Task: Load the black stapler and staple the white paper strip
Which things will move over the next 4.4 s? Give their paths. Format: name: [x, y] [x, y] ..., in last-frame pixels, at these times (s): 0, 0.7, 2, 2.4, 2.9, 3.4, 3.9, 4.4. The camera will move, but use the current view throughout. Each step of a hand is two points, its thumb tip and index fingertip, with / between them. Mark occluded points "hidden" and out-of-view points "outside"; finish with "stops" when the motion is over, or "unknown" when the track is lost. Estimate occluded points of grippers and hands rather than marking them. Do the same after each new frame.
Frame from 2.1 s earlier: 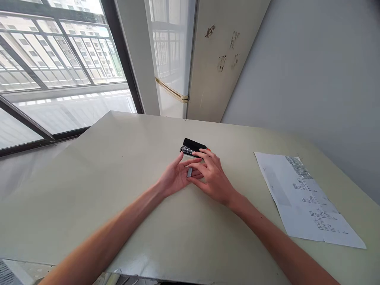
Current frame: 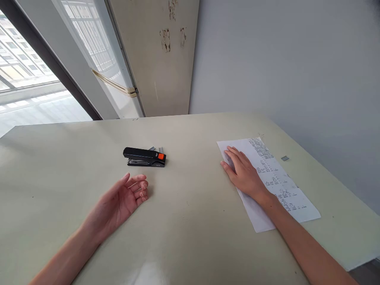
black stapler: [145, 158] [145, 158] [145, 158] [145, 158] [145, 158] [147, 150] [209, 178] [228, 192]
white printed paper: [265, 184] [245, 195] [162, 236] [153, 243] [145, 251] [141, 252] stops
left hand: [133, 176]/[142, 177] [135, 167]/[145, 162] [167, 212]/[173, 202] [160, 201]/[167, 194] [155, 199]/[166, 191] [143, 151]/[141, 144] [202, 181]/[207, 166] [224, 204]/[227, 180]
right hand: [223, 163]/[222, 152] [226, 160]/[221, 150] [225, 168]/[222, 170] [223, 171]/[221, 172] [222, 171]/[220, 172] [222, 171]/[218, 172] [227, 166]/[221, 169] [232, 161]/[224, 168]

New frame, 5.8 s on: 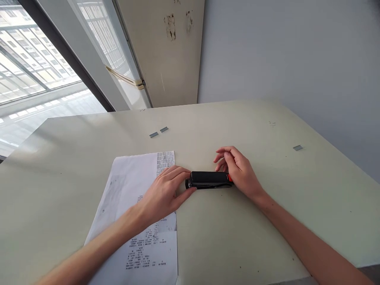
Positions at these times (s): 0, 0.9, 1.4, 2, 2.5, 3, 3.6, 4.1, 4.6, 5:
black stapler: [209, 180] [211, 179] [211, 178] [210, 178] [211, 179] [211, 179] [211, 179] [211, 179] [211, 182] [206, 193]
long strip of staples: [154, 135] [154, 135] [155, 135] [161, 166] [157, 169] [170, 181] [174, 182] [177, 183] [178, 188] hidden
left hand: [194, 187]/[195, 182] [173, 183]/[174, 172] [157, 136]/[151, 138] [160, 163]/[161, 172] [155, 169]/[159, 163] [171, 183]/[169, 180] [177, 186]/[174, 182] [178, 187]/[177, 181] [172, 191]/[173, 190] [184, 208]/[182, 204]
right hand: [225, 150]/[218, 155] [209, 188]/[208, 175] [208, 186]/[208, 174] [207, 187]/[208, 177] [206, 187]/[207, 178] [207, 187]/[207, 178] [207, 186]/[207, 179] [207, 186]/[207, 178] [207, 188]/[207, 180] [204, 202]/[199, 193]

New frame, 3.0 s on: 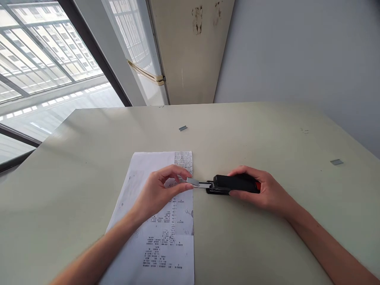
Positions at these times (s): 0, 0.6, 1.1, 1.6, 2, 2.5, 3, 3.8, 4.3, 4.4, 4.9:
black stapler: [234, 184] [234, 184] [234, 185] [235, 187] [229, 199] [225, 205] [223, 202] [232, 194] [234, 193] [232, 194] [219, 194]
white printed paper: [154, 218] [154, 218] [154, 218] [154, 218] [154, 218] [154, 218] [154, 218] [158, 229] [175, 239] [175, 244] [183, 243]
long strip of staples: [192, 182] [196, 183] [198, 184] [199, 190] hidden hidden hidden hidden hidden hidden hidden
left hand: [193, 184]/[189, 180] [198, 187]/[194, 183] [198, 188]/[196, 181] [192, 191]/[193, 190] [205, 212]/[202, 206] [205, 207]/[195, 202] [192, 191]/[189, 178] [168, 154]/[161, 161] [181, 164]/[178, 162] [182, 185]/[185, 176] [205, 240]/[215, 211]
right hand: [230, 193]/[229, 183] [230, 192]/[229, 183] [230, 192]/[229, 183] [230, 194]/[230, 185] [227, 208]/[222, 198] [220, 214]/[215, 203] [220, 211]/[216, 199] [226, 202]/[224, 189] [233, 192]/[226, 182] [237, 180]/[228, 175] [211, 173]/[206, 162]

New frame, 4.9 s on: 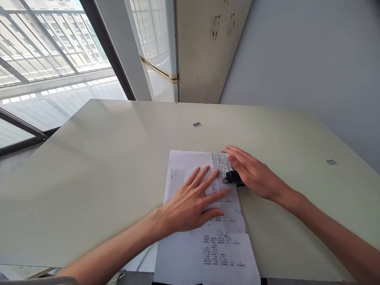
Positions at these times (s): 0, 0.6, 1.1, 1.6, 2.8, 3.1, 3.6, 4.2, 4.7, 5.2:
black stapler: [235, 177] [232, 178] [233, 178] [232, 178] [224, 181] [229, 179] [243, 181] [240, 158] [181, 135] [190, 159]
white printed paper: [203, 218] [208, 221] [209, 224] [210, 223] [209, 221] [207, 222] [184, 229] [183, 218] [271, 182] [289, 174]
left hand: [223, 215]/[231, 192] [227, 215]/[232, 192] [227, 215]/[232, 193] [228, 214]/[232, 192] [228, 215]/[233, 193] [224, 215]/[230, 193] [195, 190]/[202, 180] [240, 161]/[233, 155] [185, 138]/[176, 134] [193, 163]/[188, 157]
right hand: [230, 159]/[222, 151] [227, 161]/[222, 156] [228, 161]/[222, 156] [228, 161]/[221, 157] [222, 166]/[216, 156] [228, 162]/[218, 155] [251, 217]/[240, 204] [194, 255]/[187, 219] [285, 200]/[274, 178] [283, 181]/[281, 163]

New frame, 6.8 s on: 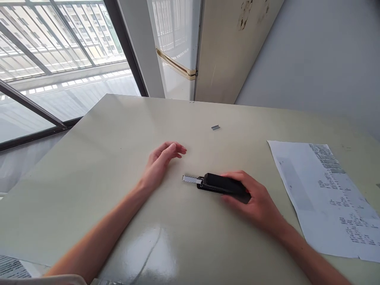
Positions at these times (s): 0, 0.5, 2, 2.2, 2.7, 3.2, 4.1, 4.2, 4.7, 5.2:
black stapler: [223, 186] [220, 197] [224, 200] [228, 190] [230, 185] [233, 166] [195, 130] stops
long strip of staples: [190, 180] hidden [177, 166] hidden hidden hidden [189, 176] [193, 176] [351, 184] outside
left hand: [176, 144]/[182, 151] [180, 151]/[188, 155] [182, 154]/[187, 155] [183, 157]/[193, 156] [207, 183]/[212, 171] [187, 156]/[192, 162] [178, 154]/[198, 157] [181, 156]/[202, 159] [171, 140]/[185, 140] [174, 133]/[188, 132]
right hand: [224, 191]/[222, 179] [223, 189]/[212, 186] [223, 192]/[212, 182] [229, 186]/[225, 172] [228, 183]/[229, 168] [229, 171]/[233, 157] [186, 175]/[188, 171] [191, 176]/[189, 175] [357, 191]/[351, 189] outside

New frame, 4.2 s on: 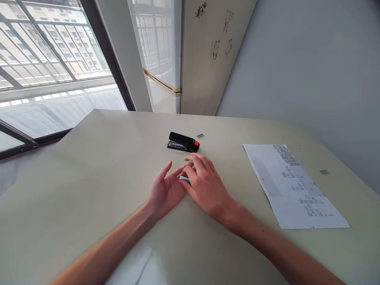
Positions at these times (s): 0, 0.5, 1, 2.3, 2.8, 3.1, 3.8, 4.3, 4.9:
black stapler: [183, 142] [183, 142] [183, 142] [183, 142] [183, 142] [183, 142] [183, 142] [183, 142] [197, 134]
white printed paper: [290, 185] [290, 185] [290, 185] [288, 181] [286, 184] [235, 204] [184, 210] [176, 208] [176, 208]
long strip of staples: [185, 179] [304, 173] [338, 181] [335, 184] stops
left hand: [173, 162]/[191, 163] [163, 149]/[176, 148] [166, 143]/[177, 142] [169, 155]/[168, 156] [169, 154]/[168, 157] [173, 155]/[172, 161] [177, 169]/[172, 169] [176, 155]/[175, 147] [202, 138]/[197, 130]
right hand: [182, 179]/[181, 178] [307, 177]/[305, 177] [335, 183]/[334, 179] [298, 202]/[290, 202] [290, 201]/[283, 201] [246, 230]/[236, 229] [243, 243]/[233, 245] [278, 221]/[267, 219] [280, 218]/[267, 220]

